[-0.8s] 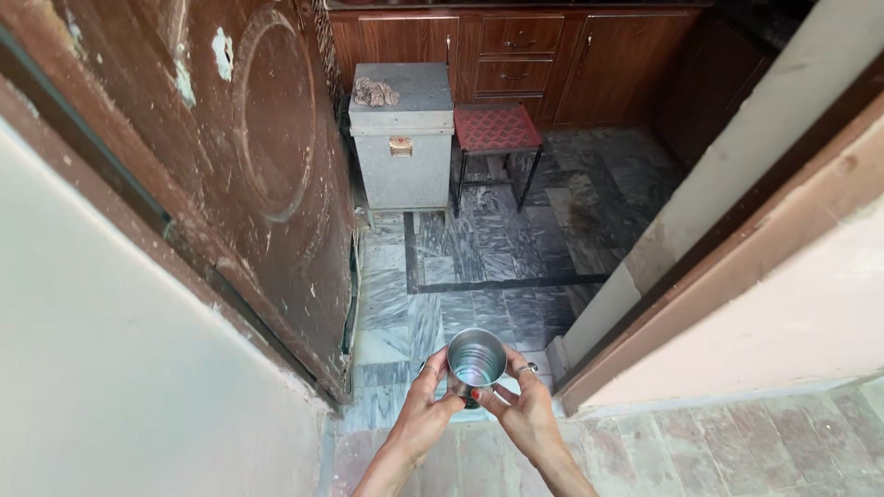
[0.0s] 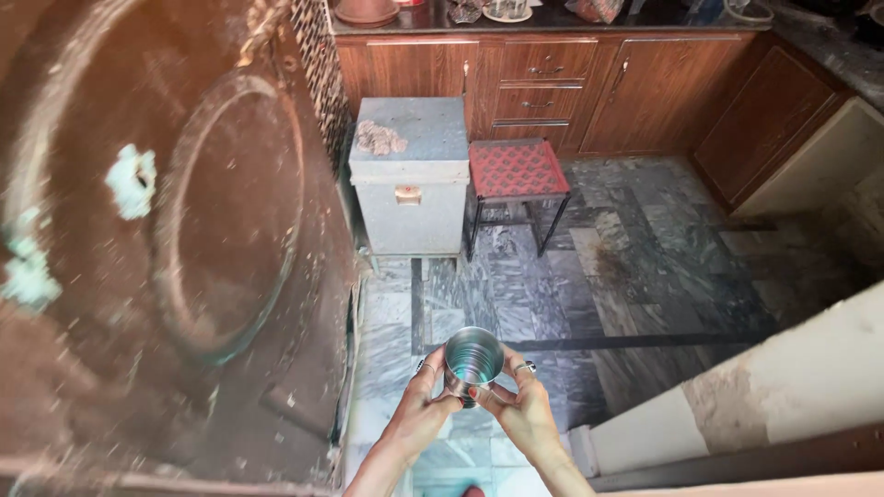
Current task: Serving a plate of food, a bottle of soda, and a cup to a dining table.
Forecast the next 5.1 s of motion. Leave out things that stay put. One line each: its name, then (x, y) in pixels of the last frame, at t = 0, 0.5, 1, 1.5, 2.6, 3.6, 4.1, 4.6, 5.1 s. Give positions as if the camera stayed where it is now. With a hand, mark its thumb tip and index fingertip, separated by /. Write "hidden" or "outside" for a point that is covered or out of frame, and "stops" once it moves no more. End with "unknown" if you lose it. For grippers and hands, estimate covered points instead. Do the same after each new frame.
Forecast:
stainless steel cup: (472, 363) (514, 257) (534, 160) (583, 127) (766, 76) outside outside outside outside
left hand: (459, 401)/(453, 344) (496, 301)/(495, 260) (516, 207)/(520, 179) (563, 170)/(569, 146) (726, 112)/(738, 103) (862, 97)/(879, 91) outside outside outside
right hand: (471, 390)/(489, 345) (508, 295)/(525, 264) (527, 200)/(546, 181) (570, 168)/(592, 155) (741, 114)/(767, 109) (880, 98)/outside outside outside outside

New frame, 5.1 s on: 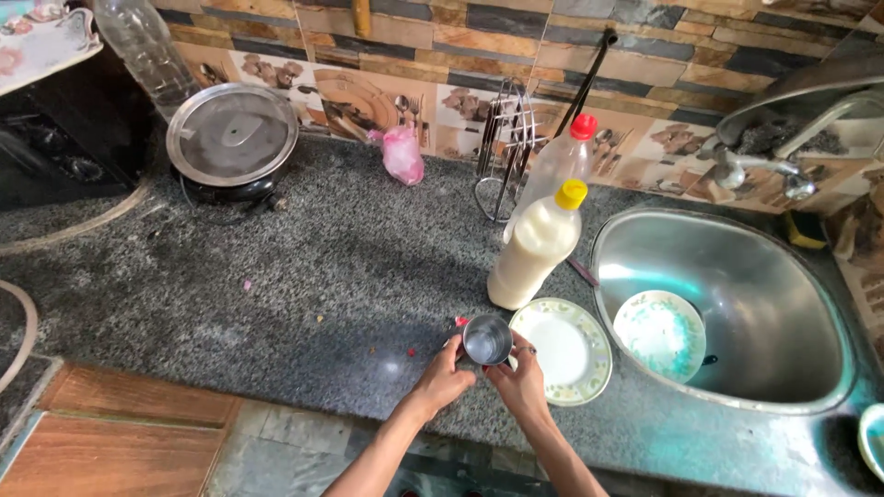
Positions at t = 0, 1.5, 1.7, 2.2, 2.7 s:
stainless steel cup: (486, 341) (491, 359) hidden hidden hidden
left hand: (472, 377)/(474, 337) (283, 421)/(248, 389) (187, 459)/(143, 430) (41, 491)/outside outside
right hand: (489, 368)/(505, 329) (286, 384)/(284, 349) (179, 429)/(171, 392) (32, 453)/(21, 413) outside

